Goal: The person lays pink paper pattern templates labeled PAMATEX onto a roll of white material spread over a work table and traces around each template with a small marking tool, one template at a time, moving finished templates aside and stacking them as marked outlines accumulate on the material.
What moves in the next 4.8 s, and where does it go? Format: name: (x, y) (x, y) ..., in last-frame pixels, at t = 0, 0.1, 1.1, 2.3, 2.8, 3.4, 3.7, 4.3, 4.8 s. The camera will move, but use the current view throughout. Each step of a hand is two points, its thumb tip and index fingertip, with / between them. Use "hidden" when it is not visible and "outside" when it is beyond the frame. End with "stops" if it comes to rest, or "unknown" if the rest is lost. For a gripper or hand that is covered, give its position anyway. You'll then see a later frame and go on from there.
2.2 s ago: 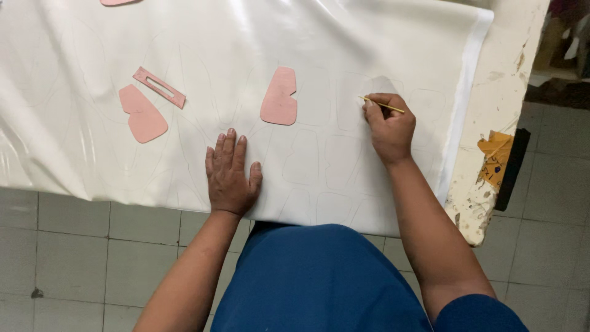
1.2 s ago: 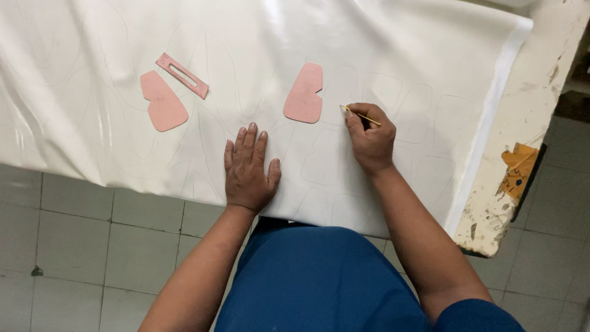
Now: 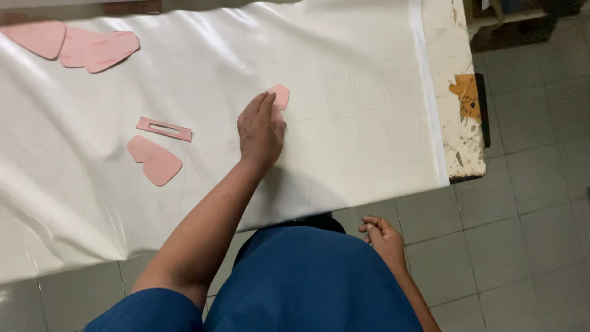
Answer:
thin yellow marking pen: hidden hidden hidden (259, 91) (251, 87) (251, 88) (251, 89) (256, 94) (249, 113)
pink notched pattern template: (276, 100) (266, 114) (279, 199) (227, 95) (227, 91) stops
left hand: (283, 123)/(272, 92) (274, 139)/(262, 108) (231, 237)/(224, 221) (158, 182)/(135, 165) (227, 117)/(209, 83) (209, 122)/(193, 74) (206, 118)/(198, 78) (222, 116)/(211, 86) (223, 117)/(201, 77)
right hand: (370, 225)/(362, 219) (370, 224)/(363, 218) (303, 195)/(302, 191) (245, 95)/(250, 90) (243, 101)/(242, 78) (242, 107)/(241, 80) (242, 108)/(242, 82) (250, 101)/(247, 88) (238, 117)/(239, 101)

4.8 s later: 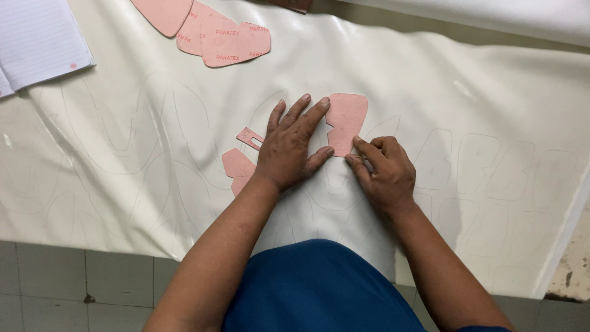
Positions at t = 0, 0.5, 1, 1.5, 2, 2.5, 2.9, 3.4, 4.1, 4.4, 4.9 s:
thin yellow marking pen: (362, 158) (367, 151) (371, 145) (366, 146) hidden hidden hidden (374, 135) (372, 128) (373, 128) (384, 127)
left hand: (331, 150)/(326, 102) (330, 151)/(326, 102) (312, 137)/(326, 103) (311, 131)/(326, 103) (320, 140)/(326, 104) (333, 152)/(333, 114) (333, 151)/(333, 115) (335, 152)/(332, 113) (311, 135)/(314, 94) (330, 149)/(330, 116) (332, 150)/(333, 120)
right hand: (349, 157)/(357, 139) (369, 145)/(363, 127) (359, 146)/(361, 127) (362, 147)/(359, 130) (362, 147)/(360, 129) (362, 146)/(359, 128) (367, 145)/(363, 127) (369, 140)/(370, 119) (356, 144)/(368, 121) (356, 144)/(367, 120) (378, 139)/(377, 119)

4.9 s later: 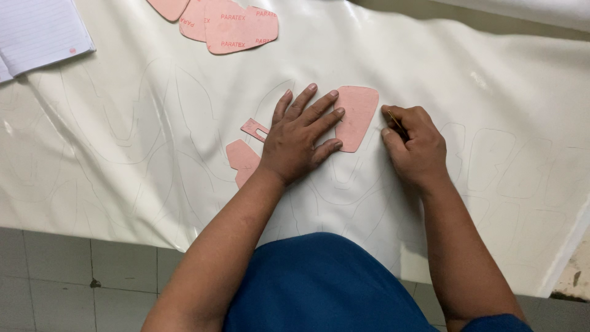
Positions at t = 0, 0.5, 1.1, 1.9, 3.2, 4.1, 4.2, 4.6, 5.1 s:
thin yellow marking pen: (395, 120) (361, 150) (366, 148) (349, 117) (348, 85) (398, 113) (391, 130) (374, 152) (360, 157)
pink notched pattern template: (355, 117) (355, 116) (354, 110) (358, 100) (345, 101) (356, 115) stops
left hand: (340, 144)/(341, 112) (338, 142)/(341, 110) (345, 149)/(343, 138) (348, 165)/(350, 157) (354, 145)/(354, 126) (343, 130)/(353, 126) (341, 135)/(349, 131) (335, 132)/(344, 135) (334, 128)/(346, 133)
right hand: (388, 133)/(387, 112) (356, 154)/(357, 134) (365, 153)/(364, 137) (340, 125)/(341, 126) (342, 91)/(344, 88) (387, 112)/(389, 109) (382, 130)/(383, 127) (370, 154)/(369, 153) (356, 157)/(355, 154)

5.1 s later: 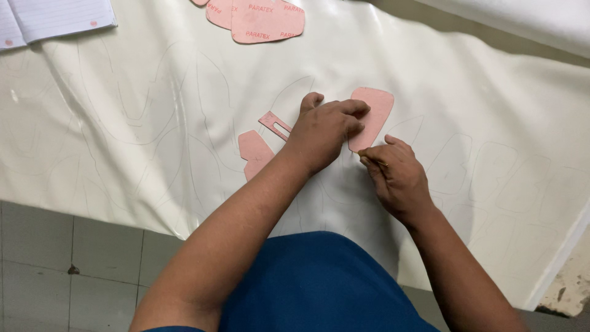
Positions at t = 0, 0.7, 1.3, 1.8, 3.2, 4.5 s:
thin yellow marking pen: (370, 158) hidden hidden (404, 199) (360, 156) (293, 118)
pink notched pattern template: (370, 118) (364, 117) (402, 160) (395, 174) (353, 110) (268, 85)
pink notched pattern template: (255, 154) (255, 154) (255, 154) (255, 154) (279, 176) (268, 175)
pink slotted strip template: (279, 128) (279, 128) (279, 128) (279, 128) (296, 160) (266, 176)
left hand: (346, 128)/(357, 134) (324, 121)/(350, 105) (231, 156)/(218, 130) (236, 162)/(226, 133) (286, 173)/(296, 137) (237, 92)/(253, 81)
right hand: (366, 157)/(365, 155) (375, 116)/(388, 88) (392, 187)/(428, 150) (381, 196)/(392, 196) (351, 138)/(363, 130) (283, 118)/(281, 95)

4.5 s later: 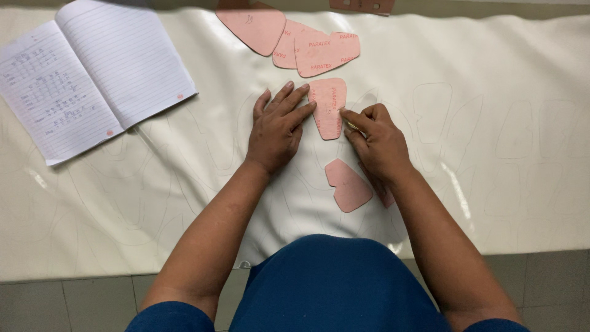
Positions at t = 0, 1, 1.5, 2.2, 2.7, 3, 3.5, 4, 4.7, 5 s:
thin yellow marking pen: (358, 130) hidden hidden (362, 102) (358, 101) stops
left hand: (301, 121)/(314, 107) (309, 126)/(299, 91) (316, 132)/(311, 95) (315, 132)/(312, 105) (306, 120)/(313, 105) (305, 119)/(313, 106) (315, 128)/(312, 108) stops
right hand: (348, 132)/(341, 113) (338, 131)/(347, 88) (338, 130)/(343, 88) (354, 123)/(351, 90) (339, 129)/(348, 91) (338, 131)/(348, 91) (344, 127)/(348, 92) (353, 114)/(347, 90) (348, 121)/(348, 91) (339, 130)/(348, 91)

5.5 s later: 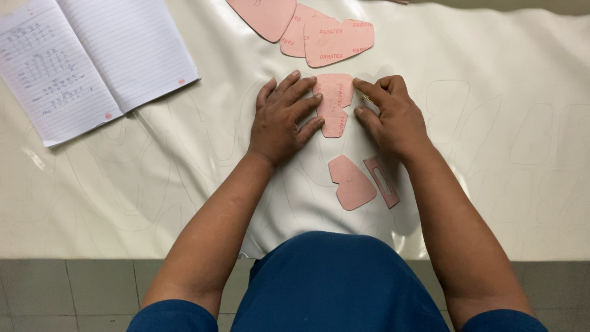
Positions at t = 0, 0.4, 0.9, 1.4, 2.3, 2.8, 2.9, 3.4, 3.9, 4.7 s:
thin yellow marking pen: (365, 96) (367, 95) (367, 95) (368, 96) (370, 76) (324, 94) (324, 86) (330, 65) (371, 79) (366, 115)
left hand: (321, 121)/(319, 101) (321, 120)/(319, 97) (309, 109)/(319, 96) (327, 131)/(322, 99) (336, 135)/(328, 108) (339, 152)/(341, 142) (339, 146)/(341, 124) (346, 123)/(328, 93) (342, 118)/(334, 112) (326, 125)/(327, 112)
right hand: (356, 115)/(358, 83) (349, 118)/(358, 82) (349, 119)/(358, 83) (350, 121)/(358, 83) (361, 80)/(360, 78) (317, 102)/(323, 103) (319, 94)/(323, 95) (327, 69)/(327, 67) (367, 81)/(369, 80) (363, 117)/(363, 113)

